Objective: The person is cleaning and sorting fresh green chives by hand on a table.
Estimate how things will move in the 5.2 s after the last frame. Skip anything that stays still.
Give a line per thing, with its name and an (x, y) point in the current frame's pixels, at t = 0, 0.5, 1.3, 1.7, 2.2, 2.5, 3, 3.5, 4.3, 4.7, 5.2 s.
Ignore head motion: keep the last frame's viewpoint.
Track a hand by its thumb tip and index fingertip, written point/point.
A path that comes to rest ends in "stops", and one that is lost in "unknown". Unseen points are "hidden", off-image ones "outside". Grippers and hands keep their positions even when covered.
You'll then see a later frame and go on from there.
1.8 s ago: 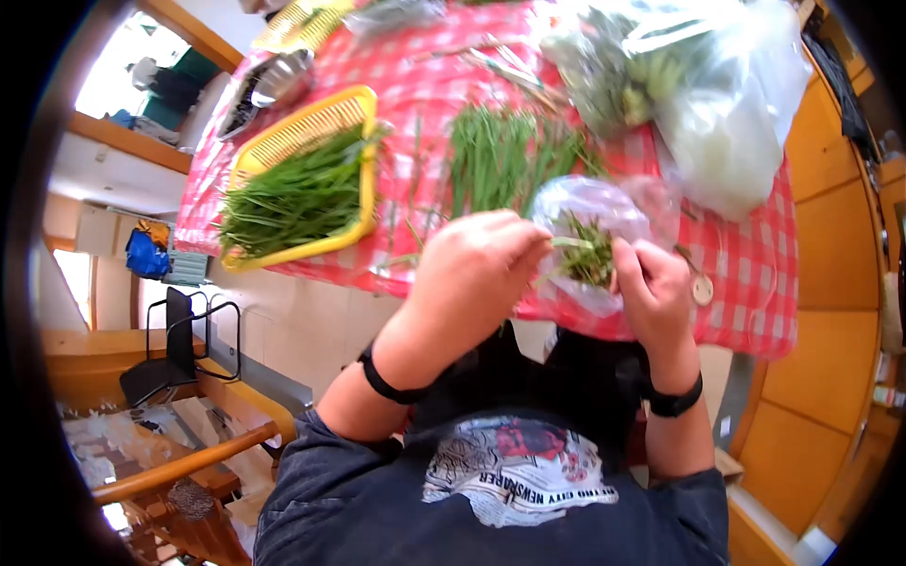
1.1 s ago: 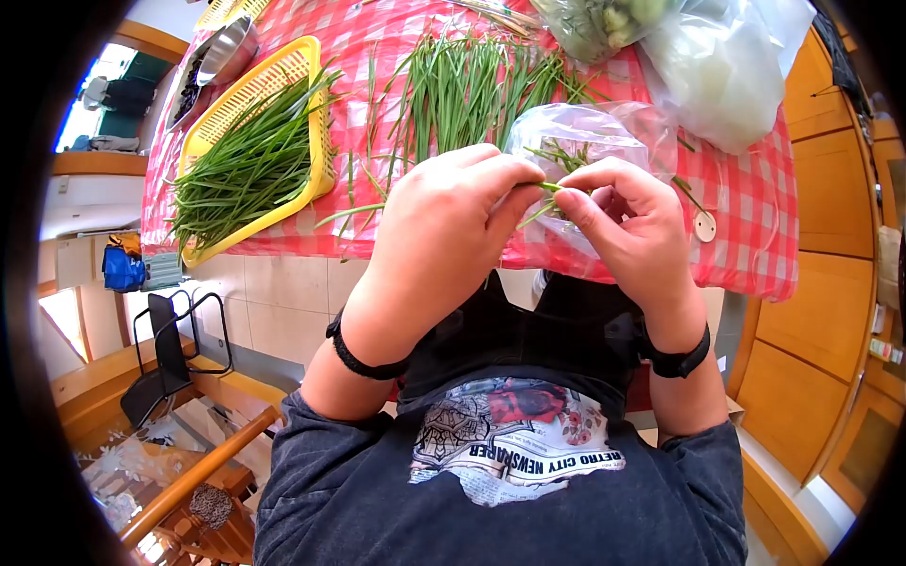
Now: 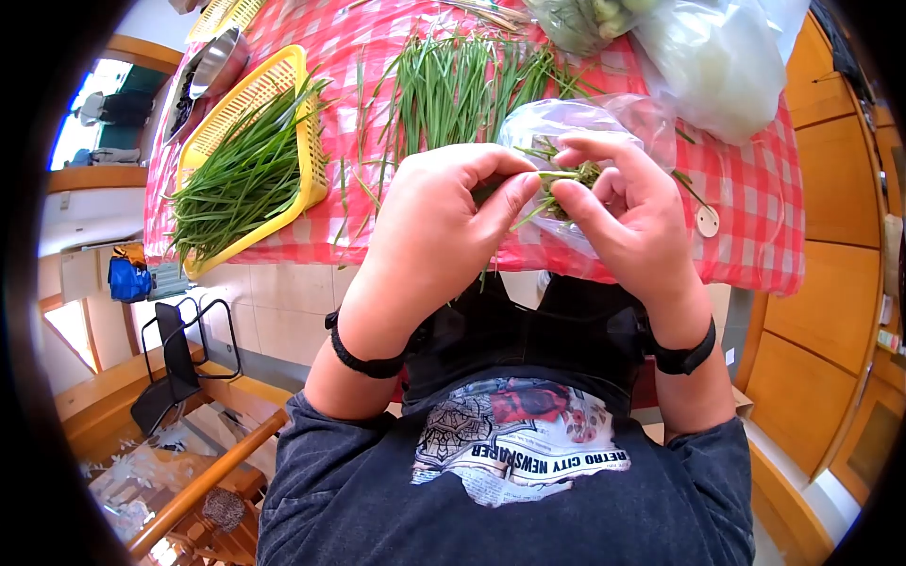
green chive stalk: (548, 174) (553, 190) (541, 187) (545, 191) (544, 189) (545, 193) (550, 205) (549, 200) (552, 205) (542, 194) (544, 197)
left hand: (529, 178)/(524, 171) (532, 193)/(527, 185) (529, 193)/(529, 184) (524, 197)/(521, 186) (527, 195)/(519, 188) (532, 196)/(525, 185) (538, 210)/(534, 199) (529, 206)/(529, 191) (531, 207)/(523, 202) (522, 197)/(510, 193) (519, 203)/(516, 194)
right hand: (560, 181)/(567, 147) (577, 185)/(571, 189) (552, 194)/(557, 177) (571, 189)/(568, 182) (573, 190)/(571, 181) (563, 195)/(561, 180) (560, 206)/(556, 195) (565, 205)/(560, 196) (576, 202)/(569, 194) (598, 174)/(591, 175) (595, 177)/(586, 183)

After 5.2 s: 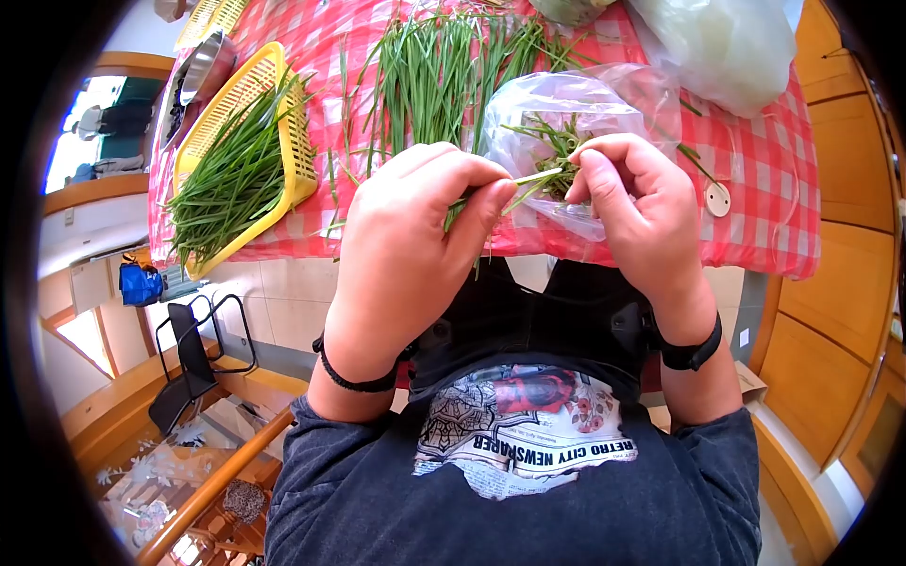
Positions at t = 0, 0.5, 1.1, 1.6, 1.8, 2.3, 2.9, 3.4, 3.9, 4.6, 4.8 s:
green chive stalk: (528, 178) (529, 188) (525, 173) (534, 187) (532, 187) (531, 183) (535, 179) (545, 187) (515, 152) (526, 173) (528, 179)
left hand: (500, 186)/(496, 177) (509, 192)/(505, 178) (493, 180)/(488, 175) (513, 191)/(509, 181) (509, 192)/(505, 182) (501, 187)/(496, 177) (507, 179)/(501, 172) (517, 182)/(508, 178) (492, 150)/(492, 157) (502, 169)/(492, 168) (498, 175)/(492, 167)
right hand: (585, 154)/(577, 161) (541, 188)/(543, 179) (603, 154)/(593, 168) (548, 189)/(555, 175) (548, 184)/(553, 174) (579, 168)/(567, 178) (608, 149)/(603, 132) (588, 186)/(599, 164) (588, 153)/(591, 164) (567, 171)/(565, 157) (569, 180)/(565, 168)

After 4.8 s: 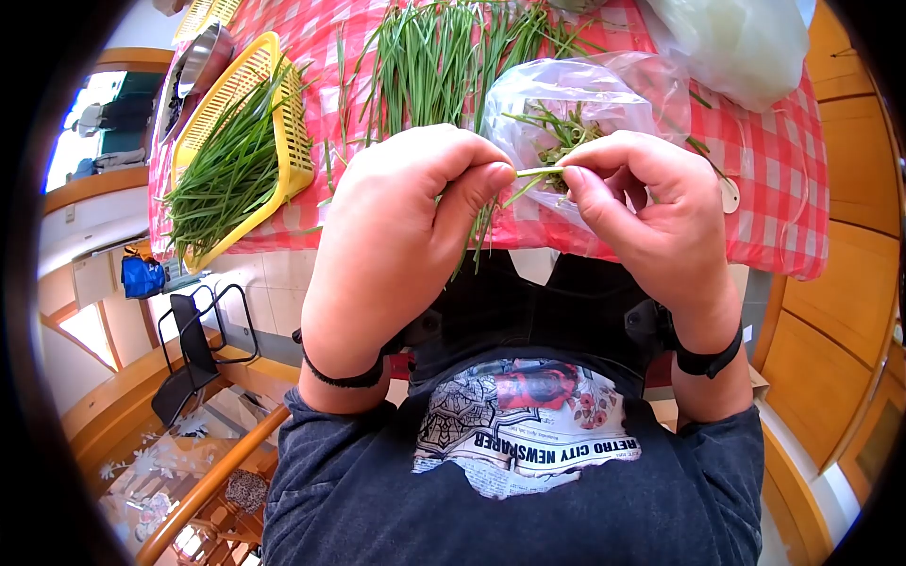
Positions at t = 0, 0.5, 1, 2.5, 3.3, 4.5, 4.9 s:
green chive stalk: (529, 171) (543, 183) (475, 143) (179, 205) hidden hidden hidden
left hand: (498, 166)/(491, 158) (513, 182)/(501, 172) (448, 150)/(447, 160) (140, 231)/(170, 240) (371, 87)/(348, 71) (371, 124)/(358, 104) (405, 56)/(378, 31)
right hand: (573, 173)/(569, 159) (572, 181)/(579, 172) (603, 144)/(613, 155) (645, 145)/(648, 181) (636, 143)/(637, 139) stops

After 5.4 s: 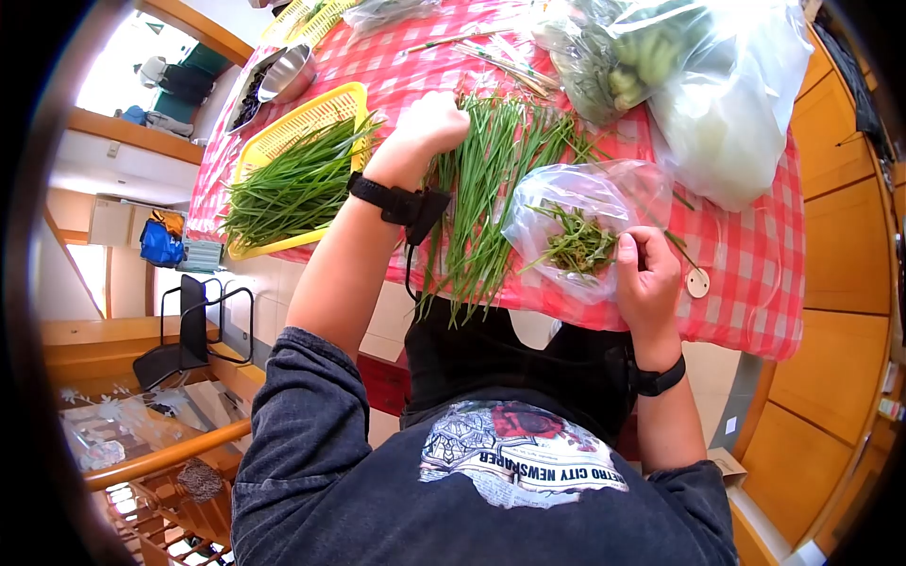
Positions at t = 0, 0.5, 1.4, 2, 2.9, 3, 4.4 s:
green chive stalk: hidden hidden (438, 148) (445, 135) (592, 182) (597, 189) (543, 196)
clear plastic bag of chive trimmings: (583, 226) (583, 226) (579, 227) (563, 185) (552, 177) stops
left hand: (459, 110)/(451, 102) (470, 119)/(456, 105) (445, 79)/(440, 64) (468, 76)/(472, 60) (583, 176)/(605, 150) (585, 182)/(608, 152) (529, 201)/(523, 196)
right hand: (625, 233)/(623, 236) (625, 232)/(624, 235) (585, 293)/(594, 290) (571, 295)/(584, 256) (610, 203)/(611, 180) (596, 195)/(594, 183) (598, 197)/(594, 208)

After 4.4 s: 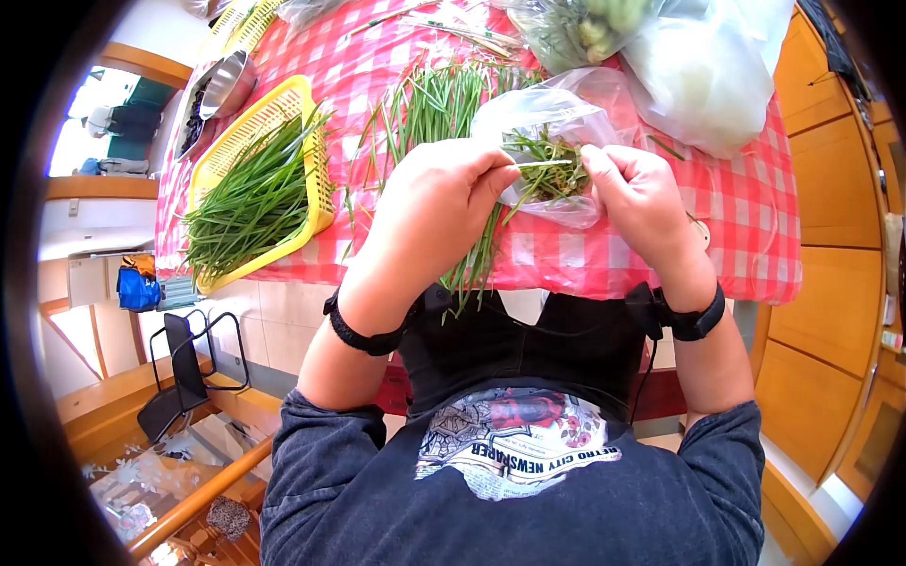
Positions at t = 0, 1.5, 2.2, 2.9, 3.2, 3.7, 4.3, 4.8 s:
green chive stalk: (528, 164) (516, 165) (524, 176) (517, 181) (502, 169) (505, 183) (510, 175) (512, 178)
left hand: (513, 173)/(504, 168) (501, 170)/(491, 165) (510, 180)/(505, 171) (497, 189)/(490, 177) (482, 178)/(478, 165) (510, 187)/(502, 173) (491, 185)/(480, 180) (495, 188)/(489, 177)
right hand: (587, 158)/(584, 170) (558, 165)/(554, 151) (536, 182)/(537, 162) (550, 180)/(546, 181) (577, 165)/(577, 183) (530, 176)/(529, 181) (569, 155)/(560, 172) (555, 167)/(546, 165)

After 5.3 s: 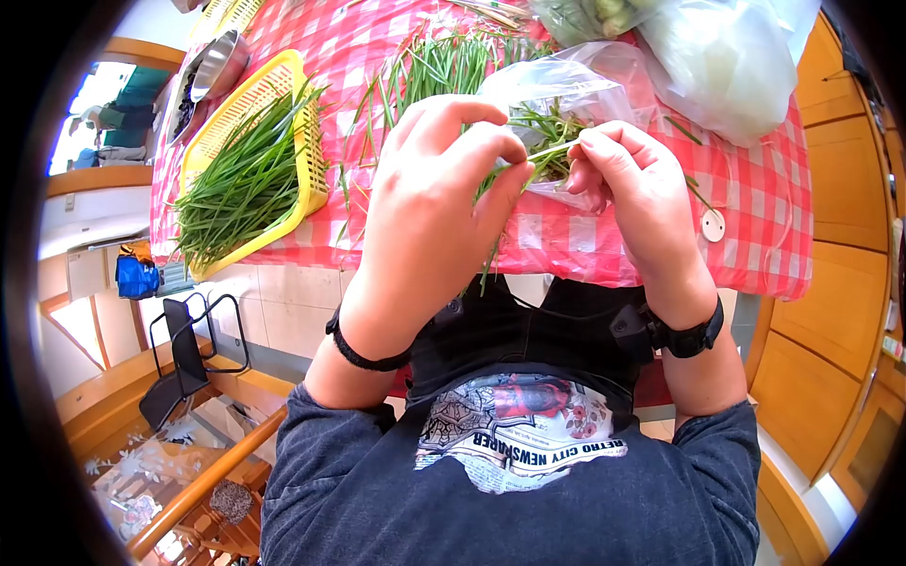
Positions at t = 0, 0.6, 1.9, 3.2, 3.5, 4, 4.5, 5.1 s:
green chive stalk: (539, 156) (534, 162) (546, 181) (540, 168) (539, 168) (546, 176) (539, 199) (514, 216)
left hand: (518, 164)/(511, 148) (515, 169)/(504, 155) (526, 179)/(521, 167) (524, 171)/(517, 160) (520, 174)/(514, 163) (526, 186)/(518, 171) (523, 211)/(513, 197) (489, 223)/(482, 209)
right hand: (581, 132)/(568, 150) (576, 157)/(568, 167) (556, 180)/(551, 181) (570, 168)/(562, 175) (575, 165)/(562, 172) (586, 153)/(572, 169) (561, 188)/(557, 182) (629, 167)/(618, 184)

